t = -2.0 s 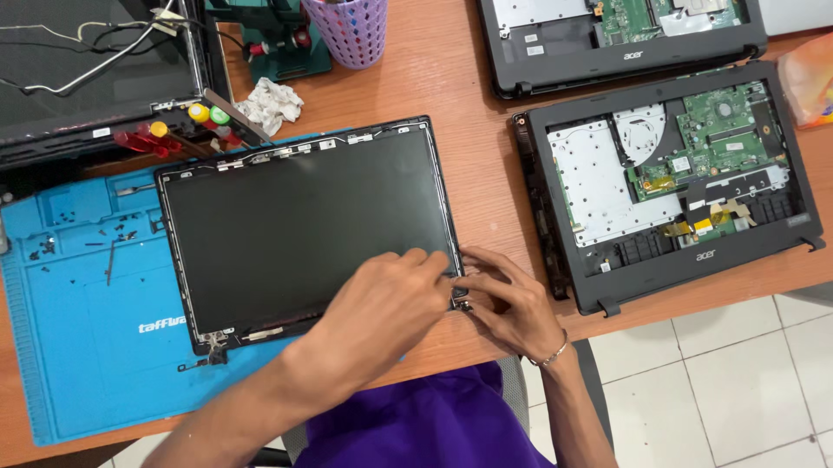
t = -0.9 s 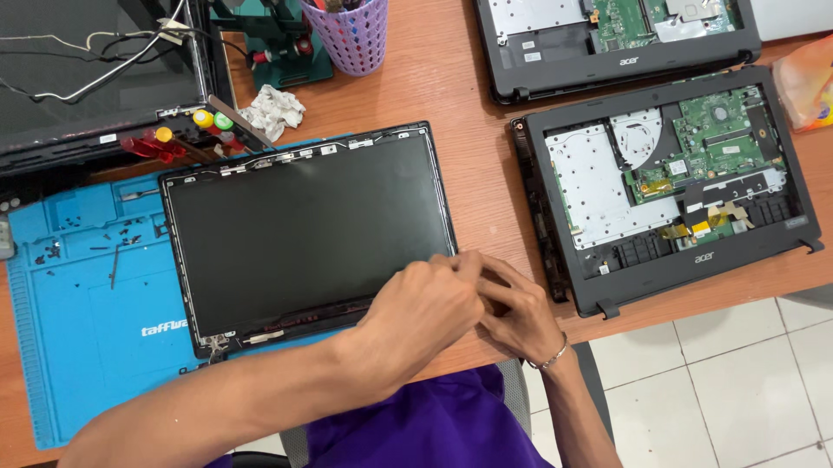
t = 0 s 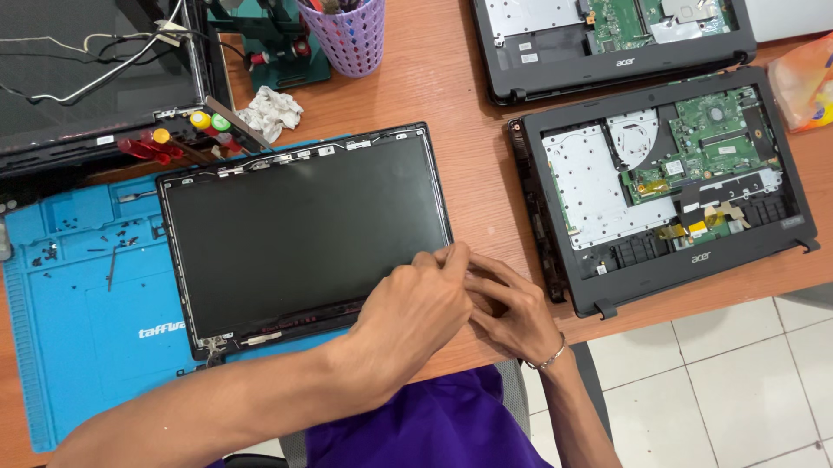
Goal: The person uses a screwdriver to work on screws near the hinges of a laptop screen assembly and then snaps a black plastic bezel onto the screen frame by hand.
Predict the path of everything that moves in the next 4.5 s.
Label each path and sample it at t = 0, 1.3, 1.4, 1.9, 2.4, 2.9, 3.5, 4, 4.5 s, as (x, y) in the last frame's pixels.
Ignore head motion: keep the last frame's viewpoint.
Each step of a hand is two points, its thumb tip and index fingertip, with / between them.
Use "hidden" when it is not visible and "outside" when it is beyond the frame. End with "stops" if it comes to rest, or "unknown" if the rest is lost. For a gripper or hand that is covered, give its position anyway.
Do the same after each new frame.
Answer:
lime green screwdriver: hidden hidden hidden hidden hidden hidden (167, 341) (66, 379) outside
left hand: (410, 305)/(416, 288) (433, 313)/(430, 301) (414, 308)/(419, 287) (439, 308)/(437, 290) (438, 311)/(439, 297) (400, 291)/(412, 279) (169, 347)/(162, 333) (63, 386)/(63, 373) outside
right hand: (465, 310)/(460, 276) (468, 307)/(460, 272) (461, 309)/(459, 275) (466, 305)/(461, 275) (465, 306)/(461, 280) (458, 314)/(452, 276) (375, 318)/(368, 272) (161, 339)/(150, 299) (67, 295)/(43, 265)

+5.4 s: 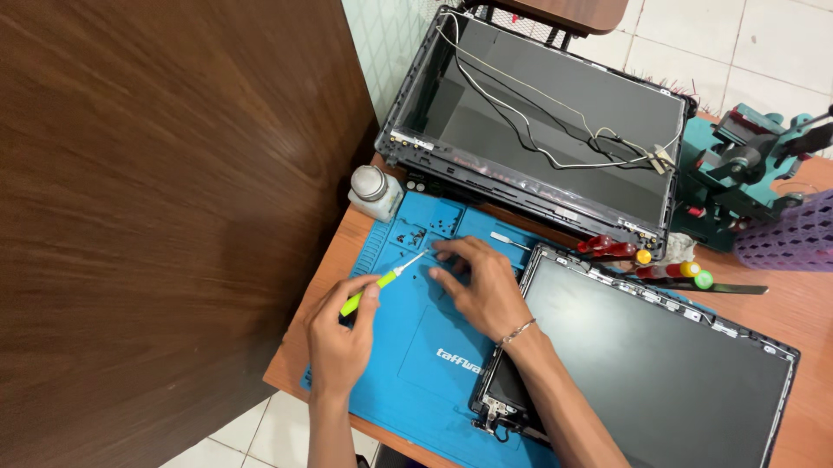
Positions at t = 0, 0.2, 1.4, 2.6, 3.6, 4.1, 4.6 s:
lime green screwdriver: (380, 282) (386, 298) (568, 395) outside hidden hidden hidden
tiny black screw: (429, 251) (436, 268) (634, 393) outside hidden hidden hidden
left hand: (374, 287)/(376, 278) (377, 303)/(379, 294) (551, 397)/(556, 378) outside outside outside outside
right hand: (431, 274)/(434, 248) (435, 285)/(432, 266) (622, 399)/(616, 378) outside/(809, 463) outside outside outside

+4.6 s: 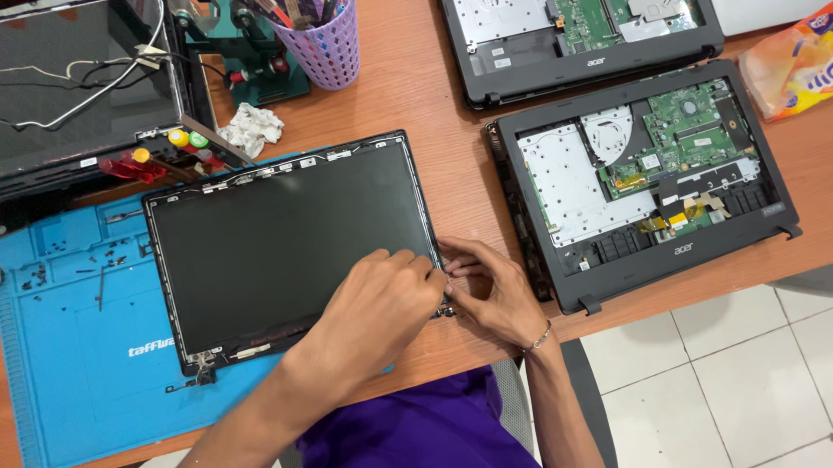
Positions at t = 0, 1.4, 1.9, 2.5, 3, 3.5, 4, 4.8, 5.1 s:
left hand: (410, 298)/(420, 289) (411, 300)/(420, 281) (422, 298)/(431, 279) (426, 301)/(430, 281) (423, 298)/(422, 286) (420, 299)/(421, 273) (411, 298)/(416, 273) (427, 302)/(428, 291) (413, 299)/(419, 278)

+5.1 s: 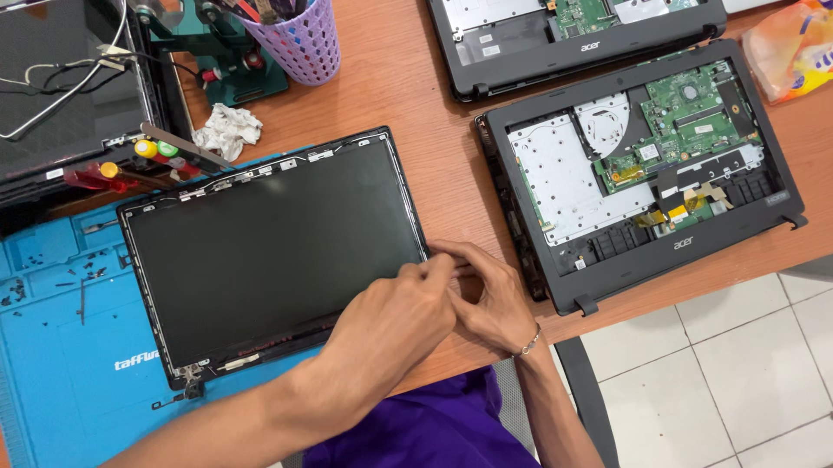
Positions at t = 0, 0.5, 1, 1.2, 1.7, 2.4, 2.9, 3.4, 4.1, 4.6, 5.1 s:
lime green screwdriver: hidden hidden hidden hidden hidden hidden hidden (389, 297) (146, 379) (45, 411) outside
left hand: (403, 309)/(409, 286) (411, 306)/(417, 285) (411, 306)/(413, 288) (409, 307)/(408, 290) (411, 311)/(411, 298) (414, 311)/(412, 298) (420, 310)/(418, 297) (383, 309)/(372, 301) (140, 385)/(132, 376) (35, 419)/(45, 407) outside
right hand: (441, 288)/(434, 243) (442, 290)/(435, 245) (441, 289)/(434, 244) (443, 289)/(432, 244) (441, 290)/(433, 245) (443, 291)/(432, 246) (445, 293)/(432, 245) (438, 289)/(435, 243) (300, 311)/(280, 268) (126, 346)/(102, 314) (50, 310)/(24, 282)

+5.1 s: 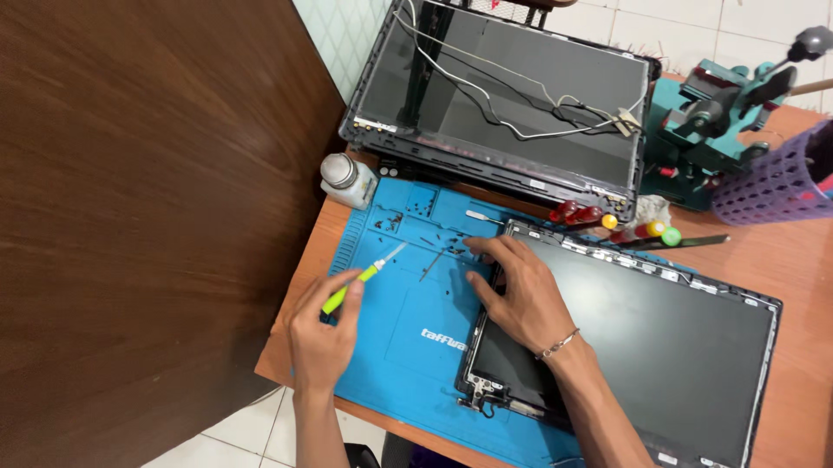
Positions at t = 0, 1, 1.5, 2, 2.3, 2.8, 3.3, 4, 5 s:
lime green screwdriver: (364, 276) (356, 249) (351, 250) (348, 253) (347, 258) (409, 305) (512, 369) (675, 444) outside
tiny black screw: hidden hidden hidden (392, 222) (395, 225) (475, 281) (589, 367) (748, 460) hidden
left hand: (359, 284)/(357, 271) (356, 250)/(353, 248) (343, 249)/(343, 246) (339, 251)/(343, 250) (335, 256)/(342, 254) (392, 301)/(398, 299) (499, 364)/(499, 356) (661, 440)/(664, 426) outside
right hand: (469, 278)/(467, 244) (426, 247)/(423, 222) (411, 242)/(409, 218) (391, 228)/(388, 218) (399, 233)/(399, 222) (473, 293)/(474, 279) (576, 373)/(579, 355) (714, 453)/(720, 431) outside/(786, 444)

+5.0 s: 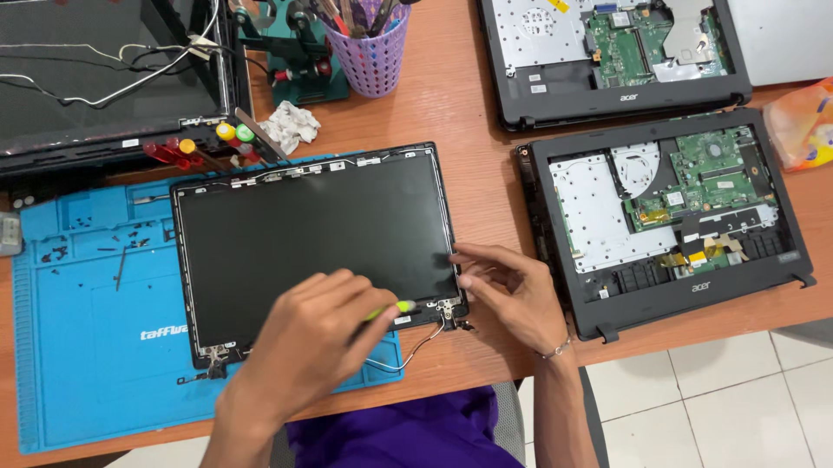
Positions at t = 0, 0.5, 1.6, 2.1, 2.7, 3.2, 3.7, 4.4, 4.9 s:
lime green screwdriver: (397, 308) (433, 314) (446, 311) hidden hidden hidden hidden hidden hidden
left hand: (391, 313)/(385, 307) (431, 325)/(411, 322) (431, 336)/(447, 320) (435, 326)/(435, 314) (451, 328)/(452, 310) stops
right hand: (461, 282)/(458, 244) (462, 298)/(466, 256) (461, 302)/(464, 263) (471, 305)/(466, 264) stops

